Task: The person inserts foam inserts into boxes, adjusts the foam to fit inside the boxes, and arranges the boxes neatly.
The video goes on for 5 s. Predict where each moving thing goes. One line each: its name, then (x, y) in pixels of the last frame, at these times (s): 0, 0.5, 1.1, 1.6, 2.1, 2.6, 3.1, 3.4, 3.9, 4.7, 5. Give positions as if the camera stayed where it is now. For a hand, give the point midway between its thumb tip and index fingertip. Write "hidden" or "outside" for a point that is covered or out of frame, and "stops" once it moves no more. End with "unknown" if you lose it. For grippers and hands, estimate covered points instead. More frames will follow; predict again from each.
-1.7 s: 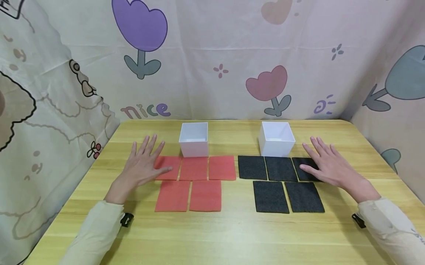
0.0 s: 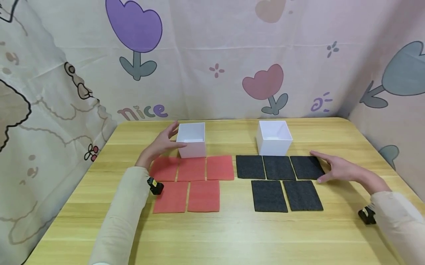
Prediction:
black foam square: (307, 167) (307, 167) (310, 165) (312, 152) (313, 143) (295, 133) (275, 129) (265, 128) (255, 126) (233, 128) (225, 126)
right hand: (311, 167) (310, 169) (313, 167) (316, 155) (317, 144) (298, 134) (278, 129) (267, 128) (256, 126) (233, 127) (225, 126)

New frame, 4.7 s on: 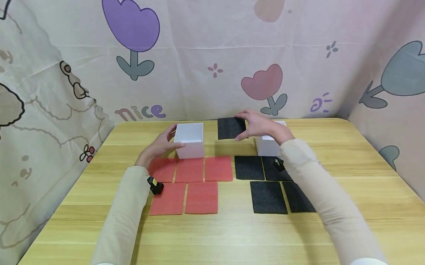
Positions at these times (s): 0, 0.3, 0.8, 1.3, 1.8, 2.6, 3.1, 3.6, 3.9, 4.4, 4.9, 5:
black foam square: (232, 128) (224, 126) (208, 125) (195, 129) (189, 132) stops
right hand: (232, 127) (224, 126) (207, 125) (193, 129) (188, 132) (188, 132) (180, 136) (177, 144) stops

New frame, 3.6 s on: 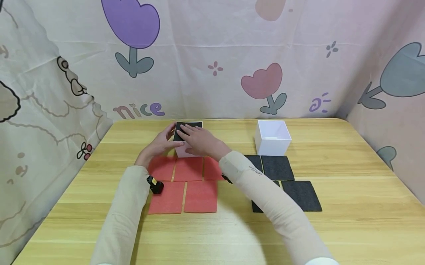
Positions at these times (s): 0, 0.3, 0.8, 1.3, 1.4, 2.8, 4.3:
right hand: (176, 142) (176, 143) (177, 145) (177, 146) (177, 145) (183, 133) (282, 181)

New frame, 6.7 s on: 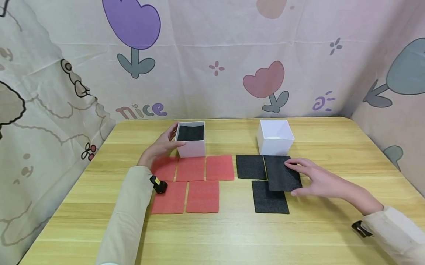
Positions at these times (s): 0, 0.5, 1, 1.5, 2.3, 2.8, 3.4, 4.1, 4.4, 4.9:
black foam square: (284, 175) (270, 168) (257, 156) (243, 142) (224, 136) (208, 129) (194, 128) (190, 131) stops
right hand: (285, 180) (271, 169) (258, 157) (244, 143) (222, 135) (207, 128) (192, 128) (189, 131) (189, 129) (188, 135)

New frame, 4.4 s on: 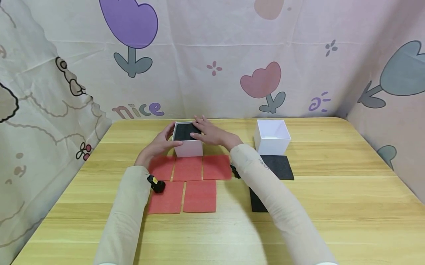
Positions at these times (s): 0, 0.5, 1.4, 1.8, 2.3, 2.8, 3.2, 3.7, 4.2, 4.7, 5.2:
right hand: (186, 129) (186, 135) (177, 143) (176, 143) (176, 144) (187, 141) (209, 144) (246, 162) (278, 166) (280, 168) (280, 169)

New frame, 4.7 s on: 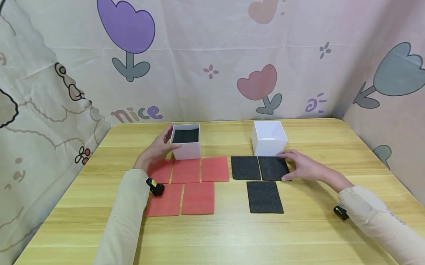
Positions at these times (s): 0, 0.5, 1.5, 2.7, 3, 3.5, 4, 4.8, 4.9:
black foam square: (274, 169) (275, 169) (283, 170) (255, 162) (246, 154) (226, 137) (206, 130) (184, 132) (184, 132)
right hand: (277, 168) (278, 170) (284, 172) (257, 163) (247, 154) (227, 138) (206, 130) (185, 136) (185, 136)

